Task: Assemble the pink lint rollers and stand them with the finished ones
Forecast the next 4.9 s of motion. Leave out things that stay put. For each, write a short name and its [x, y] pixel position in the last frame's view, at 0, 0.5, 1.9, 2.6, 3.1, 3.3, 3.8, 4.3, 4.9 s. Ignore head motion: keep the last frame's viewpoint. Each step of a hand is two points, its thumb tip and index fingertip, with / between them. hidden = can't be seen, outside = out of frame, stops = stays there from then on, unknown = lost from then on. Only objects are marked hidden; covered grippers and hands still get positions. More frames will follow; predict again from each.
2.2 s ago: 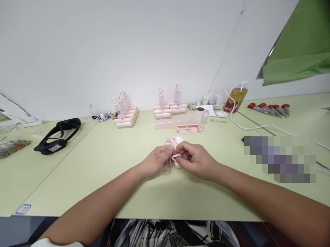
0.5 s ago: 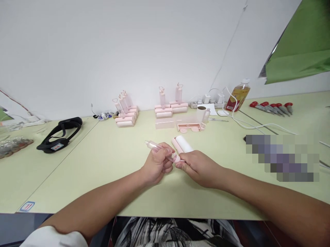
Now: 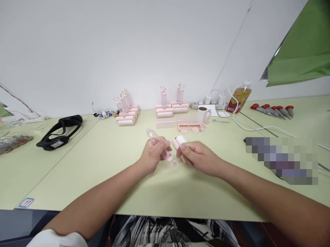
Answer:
clear lint roller handle: [157, 143] [166, 145] [171, 150] [169, 153] [173, 146] [168, 134] [191, 155] [191, 156] [191, 163]
pink heart-loop handle cap: [171, 161] hidden hidden hidden hidden hidden [198, 169] [200, 170] [201, 176]
pink roller head with white roll: [180, 143] [181, 144] [182, 145] [180, 149] [184, 140] [183, 123] [183, 132] [180, 135] [176, 141]
translucent pink roller cover: [166, 125] [166, 125] [166, 125] [166, 125] [166, 125] [166, 125] [166, 125] [168, 123] [168, 132]
left hand: [170, 143]/[167, 150] [171, 145]/[171, 142] [175, 154]/[172, 160] [175, 157]/[169, 163] [173, 150]/[169, 154] [168, 139]/[165, 147] [175, 150]/[173, 150] [164, 129]/[162, 118] [167, 137]/[169, 131]
right hand: [179, 145]/[182, 158] [183, 151]/[179, 136] [182, 148]/[178, 137] [178, 154]/[176, 140] [186, 138]/[183, 131] [200, 125]/[188, 125] [180, 139]/[179, 145] [178, 142]/[179, 148] [175, 150]/[179, 156]

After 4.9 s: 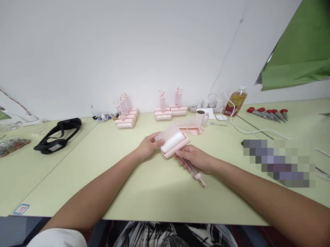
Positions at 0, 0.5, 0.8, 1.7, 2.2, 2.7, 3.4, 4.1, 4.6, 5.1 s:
clear lint roller handle: [190, 165] [191, 168] [191, 171] [190, 167] [189, 170] [189, 172] [187, 166] [155, 123] [139, 119] [136, 115]
pink heart-loop handle cap: [200, 179] [203, 180] [202, 186] [201, 181] [199, 182] [200, 183] [197, 183] [157, 116] [142, 112] [133, 107]
pink roller head with white roll: [175, 144] [176, 145] [178, 148] [176, 142] [173, 145] [171, 148] [175, 144] [151, 135] [136, 132] [142, 129]
translucent pink roller cover: [167, 134] [169, 136] [173, 144] [170, 143] [168, 145] [167, 147] [171, 141] hidden hidden hidden
left hand: [166, 140]/[168, 134] [169, 147]/[173, 136] [172, 154]/[177, 142] [169, 151]/[172, 138] [166, 145]/[171, 138] [167, 147]/[170, 140] [175, 158]/[170, 133] [151, 133]/[148, 130] [137, 131]/[132, 133] [140, 128]/[138, 132]
right hand: [174, 152]/[179, 158] [175, 152]/[180, 160] [175, 154]/[180, 161] [175, 154]/[181, 160] [173, 157]/[178, 161] [173, 159]/[175, 161] [177, 149]/[180, 159] [179, 147]/[175, 156] [176, 149]/[174, 157] [175, 150]/[174, 157]

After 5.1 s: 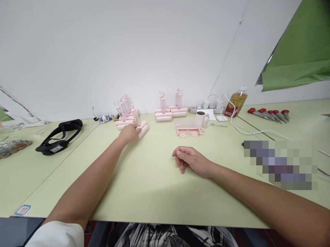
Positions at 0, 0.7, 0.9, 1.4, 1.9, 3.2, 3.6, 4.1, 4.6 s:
clear lint roller handle: [136, 117] [143, 106] [144, 103] [144, 102] stops
pink heart-loop handle cap: [133, 109] [142, 99] [143, 96] [143, 95] stops
pink roller head with white roll: [142, 130] [146, 118] [146, 116] [146, 113] stops
white lint paper roll: [200, 119] [200, 119] [200, 119] [200, 119] [200, 119] [199, 117] [187, 115] [166, 153] [164, 152]
round pink end cap: [183, 134] [183, 134] [183, 134] [183, 134] [183, 134] [183, 134] [183, 134] [183, 140] [178, 145]
left hand: [140, 129]/[138, 133] [143, 118]/[142, 116] [144, 117]/[143, 115] [150, 118]/[148, 114] [151, 118]/[149, 114] [197, 114]/[197, 115] [182, 104]/[181, 107] [164, 150]/[163, 151] [169, 157]/[164, 138]
right hand: [175, 152]/[174, 159] [175, 154]/[175, 160] [175, 154]/[175, 160] [174, 155]/[174, 161] [173, 156]/[174, 161] [173, 158]/[174, 161] [188, 143]/[186, 135] [182, 150]/[184, 144] [181, 154]/[182, 156]

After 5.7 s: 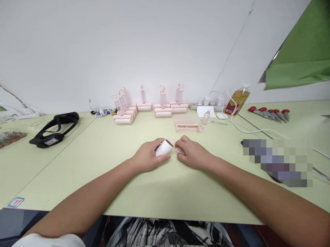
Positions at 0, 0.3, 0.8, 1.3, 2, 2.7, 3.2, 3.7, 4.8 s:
round pink end cap: [178, 150] [179, 147] [178, 147] [176, 146] [173, 146] [173, 148] [168, 140] hidden hidden
left hand: [170, 156]/[171, 144] [169, 156]/[171, 144] [170, 158]/[172, 149] [172, 160]/[174, 149] [171, 159]/[174, 147] [171, 160]/[174, 148] [168, 151]/[167, 142] [165, 147]/[159, 128] [159, 152]/[160, 139]
right hand: [180, 153]/[177, 151] [178, 148]/[181, 151] [175, 148]/[173, 151] [178, 145]/[171, 144] [174, 152]/[171, 140] [172, 155]/[169, 143] [177, 148]/[185, 125] [174, 151]/[170, 140] [184, 149]/[184, 151]

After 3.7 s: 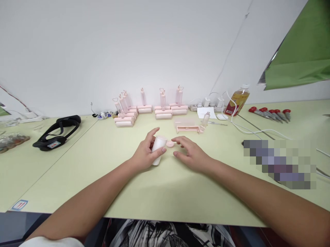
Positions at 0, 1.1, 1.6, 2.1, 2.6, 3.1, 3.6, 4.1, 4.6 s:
white lint paper roll: [158, 150] [165, 148] [164, 148] [165, 149] [164, 148] [163, 145] [162, 148] [160, 143] [146, 136]
pink roller frame: [188, 128] [188, 128] [188, 128] [188, 128] [188, 128] [188, 128] [188, 128] [185, 130] [176, 139]
left hand: [165, 149]/[159, 130] [160, 154]/[161, 141] [153, 157]/[156, 147] [156, 158]/[161, 150] [157, 158]/[162, 150] [158, 157]/[161, 149] [164, 158]/[166, 136] [162, 153]/[161, 132] [149, 133]/[146, 126]
right hand: [175, 153]/[171, 142] [185, 150]/[185, 152] [182, 148]/[189, 149] [177, 149]/[180, 148] [177, 149]/[176, 144] [177, 153]/[174, 140] [189, 136]/[189, 131] [194, 138]/[194, 135] [189, 146]/[186, 143]

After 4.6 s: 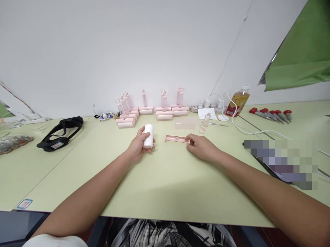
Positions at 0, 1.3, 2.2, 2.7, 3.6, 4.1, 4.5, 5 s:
white lint paper roll: [148, 137] [160, 151] [163, 157] [165, 154] [168, 159] stops
pink roller frame: [177, 139] [166, 165] [169, 169] [166, 163] [177, 161] [177, 162] [178, 160] [178, 160]
left hand: [151, 133]/[147, 126] [165, 147]/[164, 139] [169, 153]/[172, 146] [165, 159]/[173, 143] [175, 169]/[179, 156] [177, 171]/[178, 159] [177, 173]/[174, 160] [176, 172]/[167, 161]
right hand: [190, 147]/[187, 144] [177, 165]/[176, 160] [176, 154]/[177, 158] [176, 156]/[175, 155] [176, 157]/[178, 163] [178, 162]/[183, 166] [175, 166]/[182, 164] [174, 166]/[181, 163]

